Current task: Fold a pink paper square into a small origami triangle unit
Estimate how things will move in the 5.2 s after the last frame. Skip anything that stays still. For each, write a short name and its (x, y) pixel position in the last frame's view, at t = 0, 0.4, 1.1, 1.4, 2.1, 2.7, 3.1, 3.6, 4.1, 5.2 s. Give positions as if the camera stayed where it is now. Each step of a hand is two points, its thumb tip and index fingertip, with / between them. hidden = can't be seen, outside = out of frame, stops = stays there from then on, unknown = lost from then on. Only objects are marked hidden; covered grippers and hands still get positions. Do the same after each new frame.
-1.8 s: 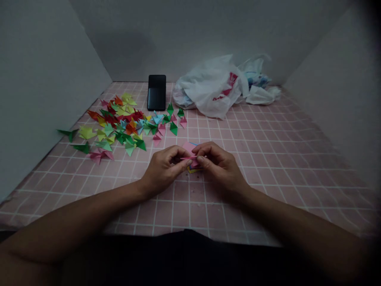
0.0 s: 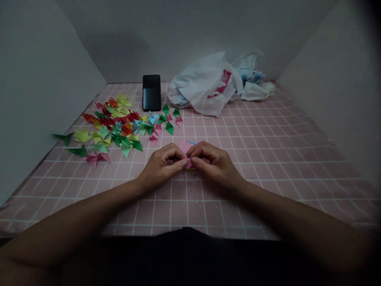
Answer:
right hand: (191, 160)/(192, 167) (196, 149)/(195, 153) (191, 160)/(188, 162) (193, 161)/(188, 164) (192, 161)/(188, 167) (193, 162)/(191, 169) (195, 162)/(192, 168) (189, 162)/(187, 168) stops

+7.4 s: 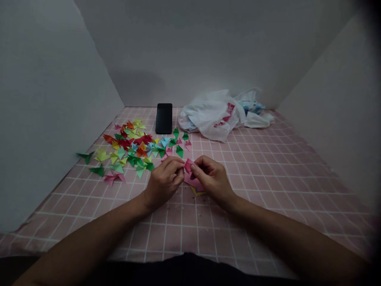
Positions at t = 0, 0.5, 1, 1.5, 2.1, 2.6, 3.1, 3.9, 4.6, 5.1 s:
small folded pink origami paper: (188, 166) (190, 167) (188, 170) (190, 176) (191, 177) (190, 177) stops
left hand: (181, 167)/(185, 170) (182, 167)/(185, 168) (187, 169)/(184, 165) stops
right hand: (190, 165)/(194, 173) (192, 170)/(195, 165) (187, 170)/(193, 175) (189, 172)/(193, 179) (189, 172)/(193, 179) (188, 168)/(192, 178) (184, 171)/(191, 174) (183, 177)/(190, 172) (185, 173)/(190, 173) (186, 173)/(190, 176)

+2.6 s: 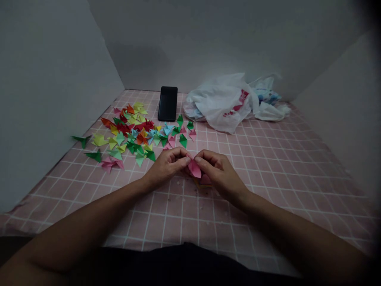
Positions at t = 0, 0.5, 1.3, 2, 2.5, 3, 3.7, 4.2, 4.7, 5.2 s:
small folded pink origami paper: (194, 168) (192, 168) (191, 171) (192, 169) (192, 170) (193, 156) (194, 159) (191, 157) (191, 163) (190, 164)
left hand: (192, 159)/(190, 162) (191, 158)/(190, 160) (193, 162)/(191, 161) (192, 162)/(188, 155) (192, 159)/(188, 160) (185, 153)/(180, 156) (194, 166)/(190, 153) (195, 162)/(189, 155) (195, 163)/(190, 158) (192, 160)/(188, 161)
right hand: (193, 158)/(197, 169) (189, 162)/(195, 165) (187, 168)/(194, 163) (189, 164)/(194, 164) (190, 164)/(194, 167) (189, 159)/(196, 162) (191, 161)/(195, 157) stops

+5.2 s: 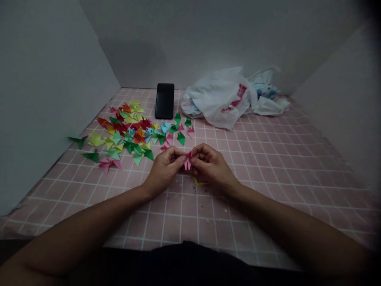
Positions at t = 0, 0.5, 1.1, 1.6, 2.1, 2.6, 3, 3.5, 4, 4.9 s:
small folded pink origami paper: (188, 161) (188, 161) (187, 162) (187, 162) (187, 162) (188, 163) (188, 164) (188, 165) (189, 165) (189, 171)
left hand: (190, 157)/(186, 158) (188, 156)/(183, 160) (189, 156)/(185, 159) (189, 156)/(185, 159) (190, 156)/(186, 159) (191, 157)/(187, 160) (191, 159)/(188, 161) (191, 161)/(187, 164) (191, 163)/(187, 165) (193, 168)/(187, 170)
right hand: (187, 158)/(192, 156) (187, 157)/(191, 158) (187, 158)/(192, 159) (188, 155)/(191, 160) (188, 158)/(193, 160) (187, 157)/(192, 162) (188, 158)/(193, 162) (187, 158)/(193, 161) (189, 154)/(194, 163) (186, 159)/(193, 166)

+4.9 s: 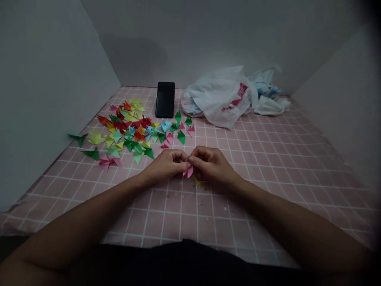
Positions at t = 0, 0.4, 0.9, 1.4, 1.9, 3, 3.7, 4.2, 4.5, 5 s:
small folded pink origami paper: (189, 169) (188, 168) (189, 160) (190, 158) (187, 159) (190, 153) stops
left hand: (193, 166)/(187, 169) (193, 163)/(187, 167) (191, 155)/(188, 153) (190, 157)/(187, 148) (190, 156)/(186, 149) (188, 155)/(188, 155) (191, 155)/(182, 152) (191, 156)/(182, 148) (189, 153)/(182, 148) (189, 157)/(183, 149)
right hand: (186, 157)/(193, 165) (185, 156)/(194, 163) (188, 154)/(194, 158) (190, 155)/(194, 153) (187, 157)/(192, 154) (189, 157)/(193, 156) (189, 155)/(196, 151) (190, 154)/(194, 155) stops

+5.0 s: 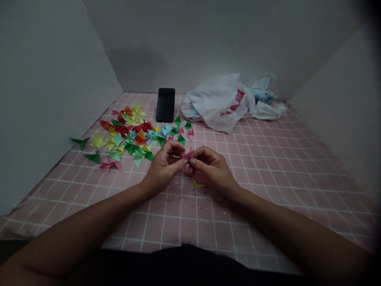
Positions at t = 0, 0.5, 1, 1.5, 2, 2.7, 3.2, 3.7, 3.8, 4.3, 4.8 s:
small folded pink origami paper: (189, 157) (189, 158) (191, 162) (191, 165) (190, 155) (187, 159) (190, 158) (186, 160) (186, 160) (190, 162) (188, 163)
left hand: (189, 160)/(183, 152) (185, 160)/(190, 148) (186, 160)/(188, 161) (188, 162)/(189, 163) (192, 161)/(190, 164) (192, 160)/(187, 167) (190, 157)/(186, 165) (192, 161)/(189, 158) (192, 162)/(187, 158) (193, 160)/(185, 161) (193, 159)/(183, 160)
right hand: (188, 160)/(193, 160) (191, 161)/(193, 160) (196, 161)/(193, 163) (194, 164)/(188, 158) (189, 158)/(195, 161) (189, 156)/(196, 160) (194, 152)/(196, 161) (192, 156)/(197, 165) stops

